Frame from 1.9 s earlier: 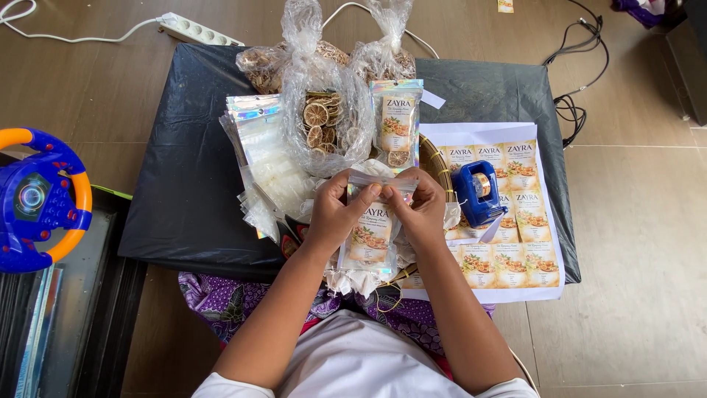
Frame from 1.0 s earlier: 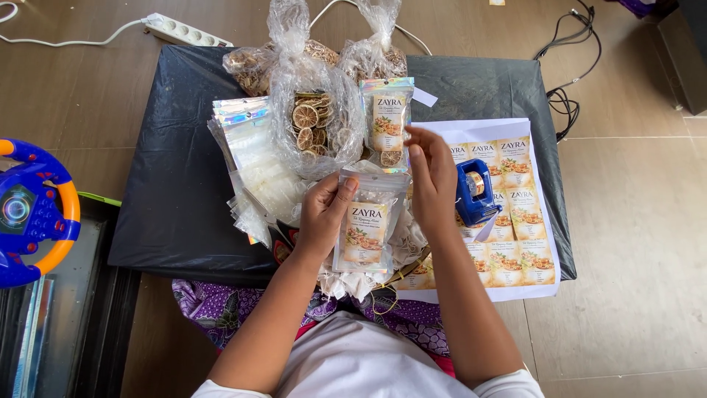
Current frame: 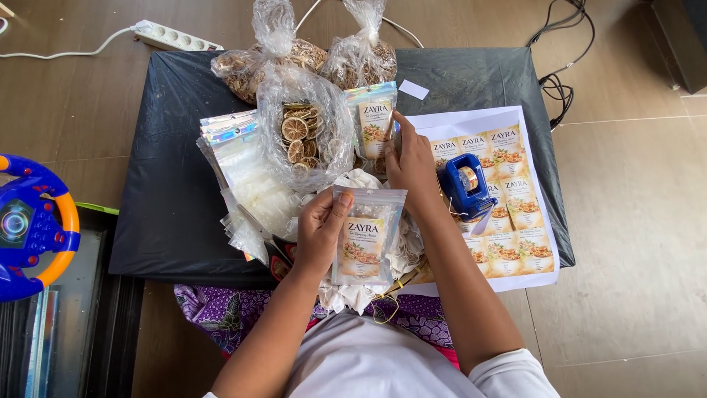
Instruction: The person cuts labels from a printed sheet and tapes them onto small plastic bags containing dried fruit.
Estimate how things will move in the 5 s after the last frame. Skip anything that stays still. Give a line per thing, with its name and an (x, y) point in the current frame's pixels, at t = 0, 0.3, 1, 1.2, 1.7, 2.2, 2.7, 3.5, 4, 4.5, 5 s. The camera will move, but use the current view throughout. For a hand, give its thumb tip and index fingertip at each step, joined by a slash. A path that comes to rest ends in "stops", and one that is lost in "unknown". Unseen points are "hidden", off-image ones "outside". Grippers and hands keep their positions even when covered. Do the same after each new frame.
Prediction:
clear ZAYRA-labelled zip pouch: (365, 237) (361, 232) (366, 212) (367, 217) (366, 222) (374, 221) (379, 204) (369, 165) (363, 165) (364, 166) (368, 161)
ZAYRA pouch with dried citrus slice: (373, 126) (375, 126) (376, 97) stops
left hand: (345, 196)/(355, 206) (343, 191)/(352, 204) (352, 175)/(352, 181) (350, 178)/(351, 190) (362, 185)/(358, 193) (373, 190)/(369, 190) (367, 188)/(364, 186) (343, 177)/(342, 166) (335, 174)/(337, 183) (335, 175)/(338, 181) (338, 178)/(341, 174)
right hand: (390, 150)/(395, 114) (393, 151)/(397, 116) (381, 175)/(379, 185) (391, 174)/(390, 189) (388, 178)/(392, 189) (395, 179)/(396, 191) (425, 172)/(414, 179) (390, 181)/(396, 172) (389, 179)/(391, 183) (396, 176)/(392, 186) (413, 174)/(391, 179)

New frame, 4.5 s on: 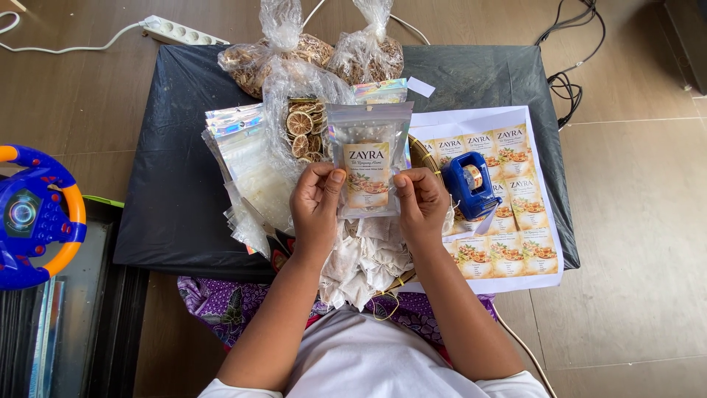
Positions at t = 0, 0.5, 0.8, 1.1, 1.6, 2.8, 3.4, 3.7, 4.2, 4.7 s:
clear ZAYRA-labelled zip pouch: (368, 161) (372, 157) (372, 158) (383, 165) (371, 157) (365, 162) (365, 157) (370, 158) (362, 163) (378, 174)
left hand: (339, 170)/(341, 176) (341, 173)/(345, 170) (341, 172)/(344, 174) (351, 176)/(351, 183) (342, 174)/(345, 178) (357, 177)/(357, 174) (359, 177)/(358, 170) (354, 173)/(361, 181) (334, 171)/(336, 182) (348, 177)/(346, 192)
right hand: (400, 172)/(396, 182) (417, 171)/(395, 176) (403, 175)/(396, 176) (410, 171)/(404, 174) (409, 174)/(400, 169) (398, 176)/(390, 177) (402, 166)/(395, 173) (406, 169)/(400, 171) (401, 172)/(395, 174) (414, 173)/(403, 172)

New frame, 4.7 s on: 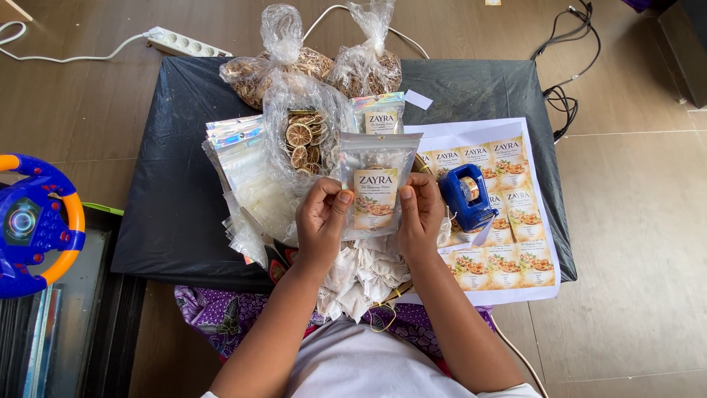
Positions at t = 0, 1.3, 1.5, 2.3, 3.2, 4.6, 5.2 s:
clear ZAYRA-labelled zip pouch: (376, 186) (372, 183) (370, 185) (363, 201) (374, 225) (361, 180) (371, 184)
left hand: (346, 188)/(343, 203) (346, 189)/(348, 195) (342, 186)/(345, 174) (341, 158)/(350, 164) (396, 181)/(386, 185) (347, 186)/(345, 187) (342, 185)/(348, 195)
right hand: (411, 185)/(400, 184) (406, 184)/(397, 192) (403, 185)/(396, 192) (400, 193)/(391, 185) (403, 187)/(401, 192) (391, 190)/(393, 182) (406, 182)/(398, 189)

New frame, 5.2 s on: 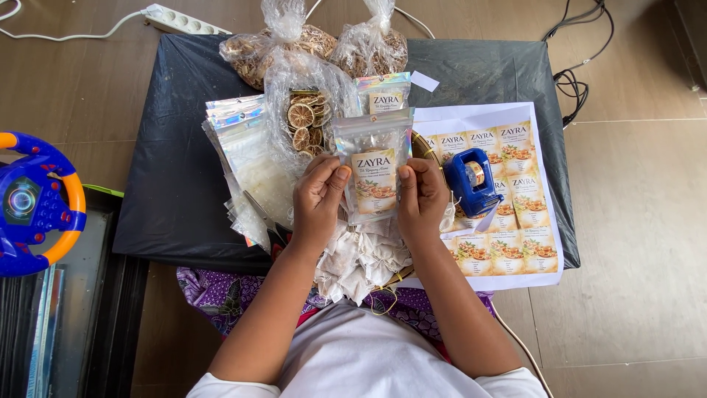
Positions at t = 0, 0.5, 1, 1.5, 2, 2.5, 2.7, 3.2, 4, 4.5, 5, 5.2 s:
clear ZAYRA-labelled zip pouch: (373, 166) (380, 165) (359, 182) (343, 196) (345, 193) (374, 172) (377, 169) (363, 167) (362, 176) (361, 179) (389, 163) (376, 160)
red and black scissors: (272, 227) (272, 227) (275, 229) (275, 225) (279, 218) (281, 207) stops
left hand: (344, 166)/(350, 176) (349, 164)/(354, 168) (294, 234)/(296, 216) (285, 234)/(296, 213) (275, 224)/(291, 172) (309, 184)/(314, 146) (355, 176)/(348, 151) (333, 157)/(341, 176) (330, 167)/(339, 162) (329, 171)/(338, 165) (381, 191)/(361, 187) (379, 185)/(357, 187)
right hand: (410, 164)/(402, 171) (416, 166)/(407, 168) (395, 168)/(391, 178) (372, 180)/(372, 189) (373, 178)/(373, 188) (402, 168)/(397, 176) (410, 167)/(403, 172) (396, 168)/(389, 189) (395, 175)/(392, 200) (396, 179)/(390, 198) (401, 178)/(396, 165) (390, 183)/(384, 168)

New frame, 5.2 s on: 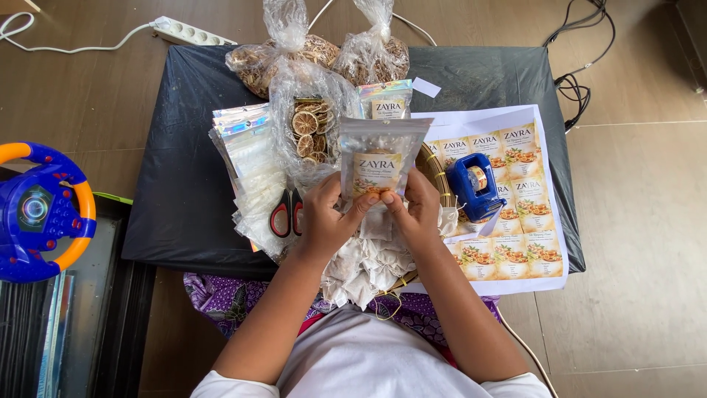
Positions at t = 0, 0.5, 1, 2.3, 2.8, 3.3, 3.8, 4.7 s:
clear ZAYRA-labelled zip pouch: (379, 166) (377, 162) (372, 163) (369, 179) (375, 175) (367, 169) (363, 138) (424, 144)
left hand: (382, 190)/(360, 192) (380, 189)/(363, 185) (360, 184)/(350, 188) (342, 131)/(341, 150) (354, 161)/(357, 147) (366, 180)/(357, 163) (365, 153)/(358, 138) (413, 154)/(394, 112)
right hand: (393, 188)/(388, 174) (383, 188)/(386, 189) (379, 188)/(383, 190) (402, 179)/(396, 181) (409, 174)/(401, 182) (403, 180)/(401, 167) (417, 173)/(414, 155) (423, 171)/(442, 141)

